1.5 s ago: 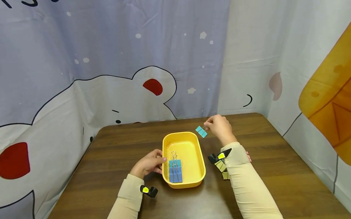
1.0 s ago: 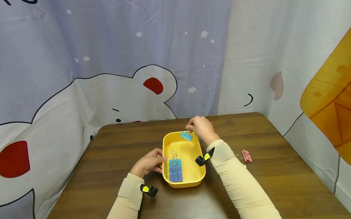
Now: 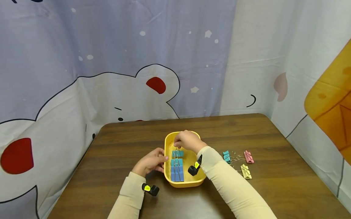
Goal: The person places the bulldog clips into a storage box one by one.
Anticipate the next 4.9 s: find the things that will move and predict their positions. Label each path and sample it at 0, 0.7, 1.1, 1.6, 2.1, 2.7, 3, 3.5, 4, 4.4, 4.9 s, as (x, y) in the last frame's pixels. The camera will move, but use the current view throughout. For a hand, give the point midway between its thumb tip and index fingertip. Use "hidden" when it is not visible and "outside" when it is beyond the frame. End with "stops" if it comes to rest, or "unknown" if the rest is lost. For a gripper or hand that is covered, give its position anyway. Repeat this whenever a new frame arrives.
teal bulldog clip: (227, 156) (227, 156) (227, 156) (227, 156) (227, 156) (227, 156) (227, 156) (227, 157) (227, 155) (226, 155) (223, 147)
right hand: (175, 146) (174, 148) (173, 147) (178, 143) (200, 130) (226, 137) (230, 143) (231, 151) (230, 150) (228, 148) (224, 142)

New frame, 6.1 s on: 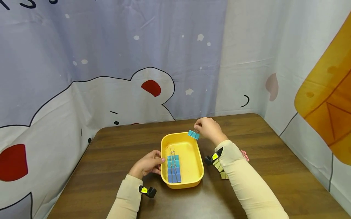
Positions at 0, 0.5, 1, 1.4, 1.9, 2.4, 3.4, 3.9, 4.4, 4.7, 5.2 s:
teal bulldog clip: (194, 134) (182, 138) (177, 140) (174, 144) (172, 145) (172, 152) stops
right hand: (194, 127) (181, 130) (176, 132) (172, 136) (172, 137) (169, 144) (167, 144) (170, 139) (185, 128) (201, 127) (227, 134)

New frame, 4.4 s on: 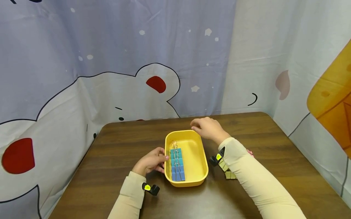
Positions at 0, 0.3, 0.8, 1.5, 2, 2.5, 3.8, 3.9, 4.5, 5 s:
pink bulldog clip: (250, 153) (250, 153) (250, 153) (250, 153) (250, 157) (250, 157) (227, 140) (224, 140) (207, 146) (197, 154)
right hand: (190, 127) (206, 126) (233, 133) (245, 145) (243, 149) (244, 149) (227, 129) (223, 129) (207, 135) (195, 143)

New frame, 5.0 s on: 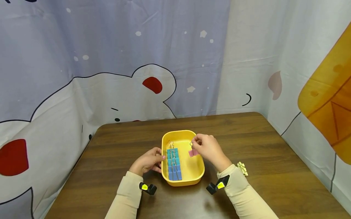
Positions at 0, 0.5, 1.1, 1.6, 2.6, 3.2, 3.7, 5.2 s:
pink bulldog clip: (194, 153) (191, 159) (191, 170) (190, 175) stops
right hand: (192, 142) (190, 149) (189, 159) (192, 165) (193, 163) (192, 150) (211, 138) (220, 154)

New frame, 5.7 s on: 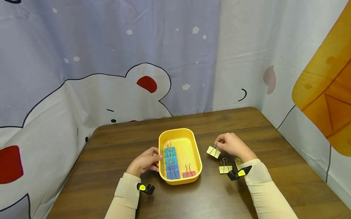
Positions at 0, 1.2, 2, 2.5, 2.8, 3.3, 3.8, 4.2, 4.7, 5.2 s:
yellow bulldog clip: (213, 152) (194, 146) (189, 160) (189, 165) stops
right hand: (215, 145) (195, 138) (186, 150) (187, 155) (187, 157) (186, 157) (185, 153) (196, 140) (216, 138) (229, 151)

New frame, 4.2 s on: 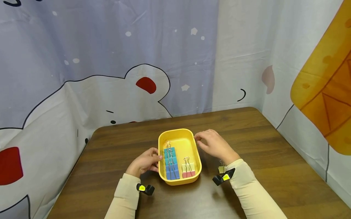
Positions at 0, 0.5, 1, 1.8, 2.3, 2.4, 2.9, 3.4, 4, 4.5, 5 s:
yellow bulldog clip: (239, 164) (239, 164) (239, 164) (239, 165) (242, 164) (242, 163) (234, 155) (225, 147) (208, 141) (195, 143) (187, 149)
right hand: (196, 140) (216, 138) (228, 151) (233, 158) (235, 157) (235, 155) (230, 145) (222, 138) (205, 131) (193, 134) (185, 140)

